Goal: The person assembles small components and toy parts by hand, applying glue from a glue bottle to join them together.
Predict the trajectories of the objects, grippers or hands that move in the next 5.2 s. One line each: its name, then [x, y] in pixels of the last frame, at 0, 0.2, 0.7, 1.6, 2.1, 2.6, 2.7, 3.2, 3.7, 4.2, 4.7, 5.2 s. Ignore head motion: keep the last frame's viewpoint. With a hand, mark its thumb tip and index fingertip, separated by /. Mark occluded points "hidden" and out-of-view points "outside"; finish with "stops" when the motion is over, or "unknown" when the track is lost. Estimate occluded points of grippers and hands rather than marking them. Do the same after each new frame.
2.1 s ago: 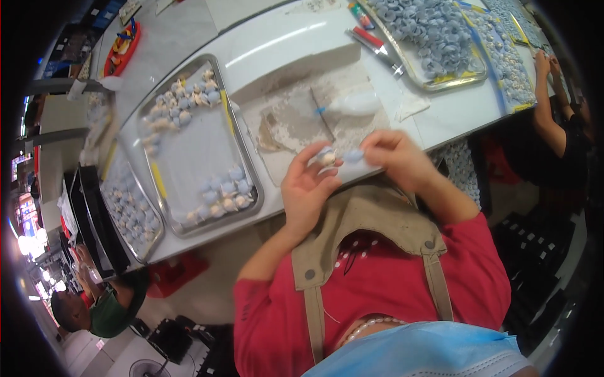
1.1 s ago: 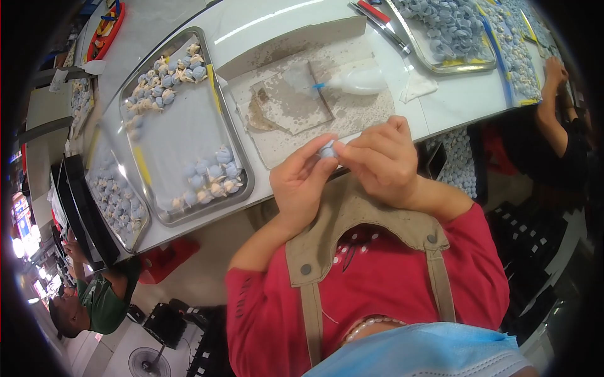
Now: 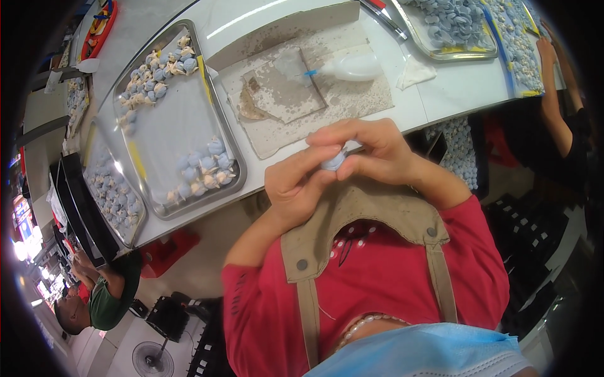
white glue bottle with blue nozzle: [353, 67] [353, 67] [353, 67] [353, 67] [359, 74] [392, 124] [393, 133] [371, 151] [380, 142] [376, 140] [375, 85] [358, 68]
cream and blue toy head: [332, 161] [337, 167] [354, 190] hidden hidden hidden hidden hidden hidden hidden hidden hidden
small blue plastic cap: [334, 162] [338, 168] [354, 191] hidden hidden hidden hidden hidden hidden hidden hidden hidden
cream and blue toy head: hidden hidden hidden [132, 126] [241, 138] [316, 140] [315, 142] [310, 148] [311, 144] [312, 144] [304, 140] [307, 139]
left hand: [332, 170]/[332, 148] [336, 176]/[337, 157] [349, 199]/[353, 181] [134, 129]/[126, 124] [240, 138]/[233, 123] [323, 150]/[313, 124] [324, 152]/[314, 127] [322, 158]/[311, 131] [318, 154]/[305, 130] [318, 153]/[305, 130] [311, 150]/[296, 127] [314, 148]/[301, 124]
right hand: [339, 175]/[319, 138] [341, 178]/[327, 147] [354, 202]/[340, 176] [389, 48]/[385, 38] [364, 84]/[365, 60] [389, 125]/[400, 100] [384, 140]/[400, 112] [359, 157]/[381, 131] [368, 147]/[388, 124] [366, 144]/[385, 122] [375, 82]/[380, 75] [431, 8]/outside

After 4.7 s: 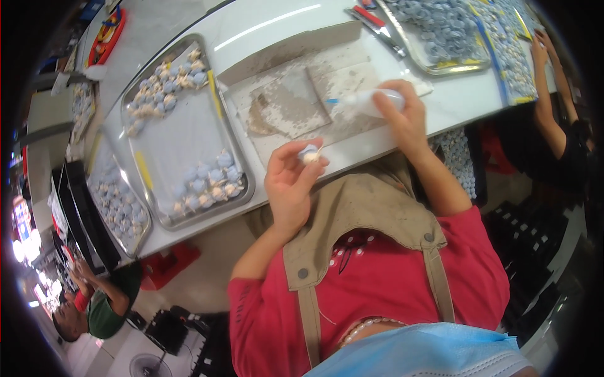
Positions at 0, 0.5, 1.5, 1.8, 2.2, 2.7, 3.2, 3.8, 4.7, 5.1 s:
white glue bottle with blue nozzle: [376, 102] [358, 86] stops
cream and blue toy head: [310, 155] [313, 154] [361, 153] [368, 144] [370, 141] [349, 160] [338, 156] [338, 167] [350, 186] [280, 163]
small blue plastic cap: hidden hidden [436, 37] [430, 53] [388, 143] [352, 160] [340, 156] [339, 168] [351, 187] [282, 162]
left hand: [316, 164]/[302, 142] [319, 162]/[307, 139] [367, 162]/[355, 138] [375, 157]/[361, 131] [381, 164]/[366, 124] [356, 172]/[349, 142] [346, 170]/[337, 139] [341, 179]/[336, 149] [350, 195]/[353, 176] [279, 174]/[272, 151]
right hand: [376, 98]/[380, 91] [426, 24]/[426, 14] [435, 41]/[432, 25] [435, 54]/[426, 44] [396, 147]/[393, 138] [368, 170]/[370, 157] [360, 165]/[358, 157] [355, 166]/[351, 141] [353, 192]/[339, 167] [343, 177]/[329, 149]

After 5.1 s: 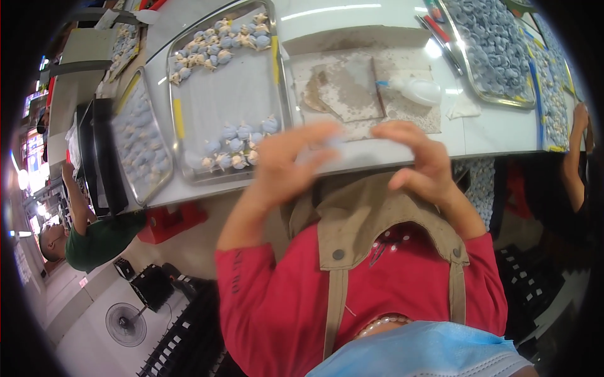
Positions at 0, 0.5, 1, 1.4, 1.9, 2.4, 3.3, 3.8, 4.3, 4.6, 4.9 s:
white glue bottle with blue nozzle: [417, 90] [417, 90] [418, 98] [453, 133] [445, 161] [435, 160] [443, 154] [419, 100] [416, 93] stops
cream and blue toy head: hidden [213, 64] [221, 76] [384, 147] [376, 148] [373, 149] [369, 146] [359, 144] [366, 145] stops
left hand: [328, 152]/[328, 128] [215, 76]/[210, 68] [240, 78]/[234, 65] [387, 155]/[387, 133] [382, 158]/[380, 135] [379, 158]/[376, 135] [376, 152]/[374, 130] [368, 150]/[363, 127] [373, 151]/[371, 129] [380, 151]/[378, 129] [381, 154]/[377, 128]
right hand: [391, 171]/[385, 141] [447, 101]/[445, 91] [421, 107]/[430, 88] [450, 131]/[455, 120] [428, 164]/[450, 148] [421, 162]/[442, 146] [430, 155]/[448, 141] [428, 93]/[430, 90] [476, 51]/[486, 54] [500, 50]/[500, 49] [501, 64]/[495, 68]

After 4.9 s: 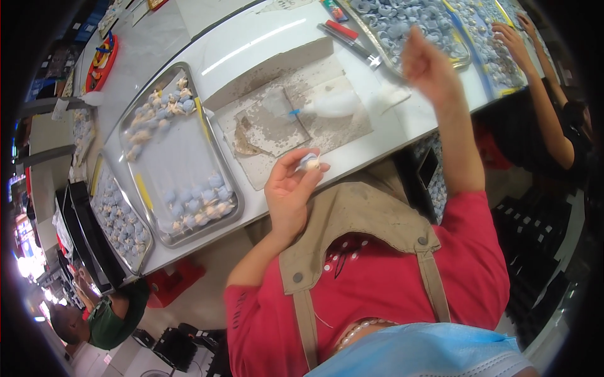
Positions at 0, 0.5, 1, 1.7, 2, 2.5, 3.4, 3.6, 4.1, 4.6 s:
white glue bottle with blue nozzle: [332, 105] [332, 105] [332, 105] [332, 105] [332, 105] [332, 105] [335, 100] [333, 105] [362, 117] [371, 164]
cream and blue toy head: [310, 163] [311, 160] [317, 165] [327, 176] [332, 186] [336, 179] [193, 162] stops
small blue plastic cap: hidden [322, 165] [317, 166] [326, 176] [332, 187] [331, 183] hidden hidden hidden hidden
cream and blue toy head: hidden hidden hidden hidden hidden hidden [173, 118] [170, 128] [302, 155] [312, 168]
left hand: [318, 172]/[307, 149] [320, 179]/[304, 147] [319, 177]/[313, 151] [326, 188]/[323, 162] [331, 197]/[331, 176] [330, 193]/[329, 176] [177, 119]/[170, 108] [179, 127]/[168, 114] [306, 160]/[302, 137] [322, 177]/[311, 155]
right hand: [417, 34]/[412, 41] [334, 154]/[329, 161] [331, 173]/[329, 161] [332, 184]/[312, 150] [336, 198]/[317, 170] [333, 196]/[315, 170] [349, 90]/[347, 73] [347, 106]/[347, 86] [366, 117]/[368, 106] [364, 169]/[379, 146]

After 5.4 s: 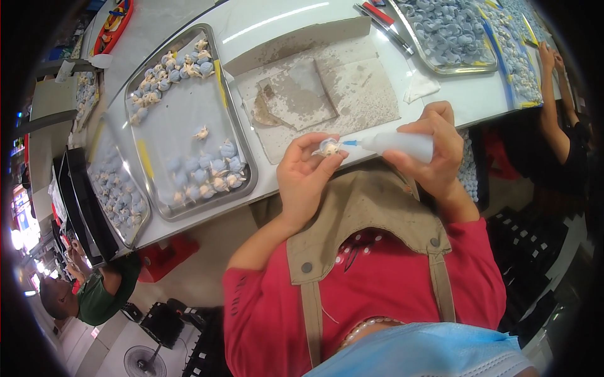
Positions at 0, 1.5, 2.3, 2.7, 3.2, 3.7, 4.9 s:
white glue bottle with blue nozzle: [401, 145] [366, 83] stops
cream and blue toy head: [329, 148] [313, 144] [329, 141] [326, 147] [331, 154] [345, 166] [357, 176]
small blue plastic cap: hidden hidden [361, 132] [329, 147] [334, 154] [347, 167] [359, 177]
left hand: [336, 157]/[325, 135] [323, 154]/[310, 130] [337, 156]/[326, 126] [329, 157]/[324, 128] [335, 160]/[336, 140] [344, 180]/[343, 151] [353, 186]/[358, 166]
right hand: [388, 149]/[407, 131] [437, 26]/[442, 20] [369, 138]/[371, 120] [346, 157]/[345, 143] [351, 162]/[351, 154] [353, 186]/[331, 138] [364, 189]/[349, 165]

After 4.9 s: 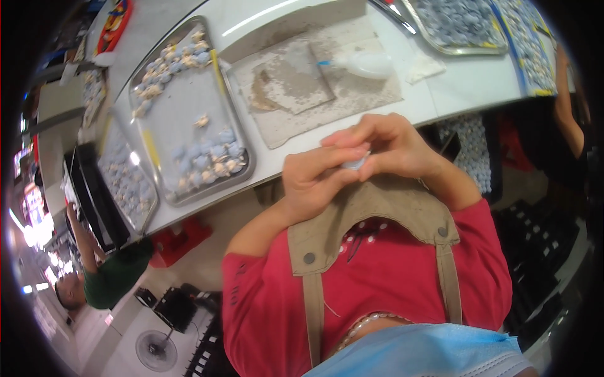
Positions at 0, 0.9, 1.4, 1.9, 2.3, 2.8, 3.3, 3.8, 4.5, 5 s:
white glue bottle with blue nozzle: [364, 65] [364, 65] [373, 69] [410, 120] [396, 136] [391, 133] [396, 129] [398, 92] [364, 68] [364, 68]
cream and blue toy head: [355, 161] [218, 115] stops
cream and blue toy head: hidden hidden [238, 93] [334, 132] [330, 136] [328, 136] [329, 134] [315, 134] [320, 135] [328, 126]
left hand: [350, 171]/[354, 151] [192, 65]/[190, 52] [235, 99]/[230, 81] [337, 142]/[332, 117] [335, 146]/[328, 120] [332, 146]/[325, 121] [331, 143]/[324, 120] [316, 144]/[307, 118] [319, 143]/[313, 117] [325, 132]/[321, 109]
right hand: [360, 175]/[344, 149] [393, 64]/[391, 49] [379, 79]/[384, 55] [404, 119]/[415, 99] [382, 139]/[403, 116] [379, 135]/[402, 115] [382, 130]/[404, 112] [393, 89]/[398, 86] outside [396, 52]/[409, 34]

